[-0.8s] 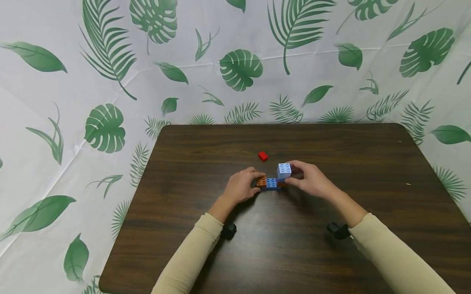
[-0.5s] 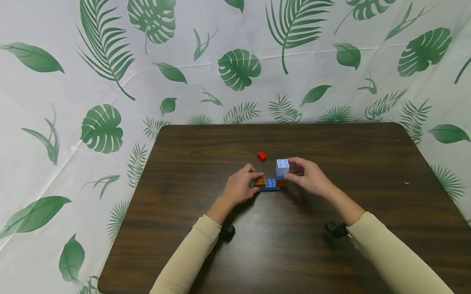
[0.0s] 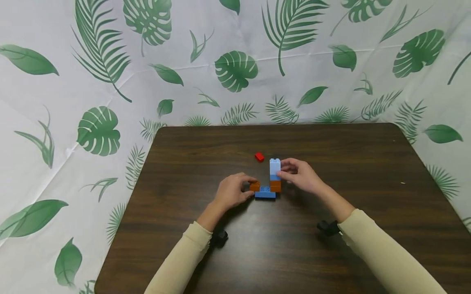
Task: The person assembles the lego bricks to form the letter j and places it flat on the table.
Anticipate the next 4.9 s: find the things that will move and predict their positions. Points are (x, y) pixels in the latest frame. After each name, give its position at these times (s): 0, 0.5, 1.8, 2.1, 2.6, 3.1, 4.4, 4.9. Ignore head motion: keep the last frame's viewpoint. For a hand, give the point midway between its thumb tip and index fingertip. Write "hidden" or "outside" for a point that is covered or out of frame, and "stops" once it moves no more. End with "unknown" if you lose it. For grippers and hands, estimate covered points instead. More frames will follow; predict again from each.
left hand: (258, 188) (255, 189) (253, 190) (253, 190) (250, 190) (236, 193) stops
right hand: (280, 170) (277, 171) (275, 176) (276, 175) (277, 170) (264, 158) (271, 160) (272, 160)

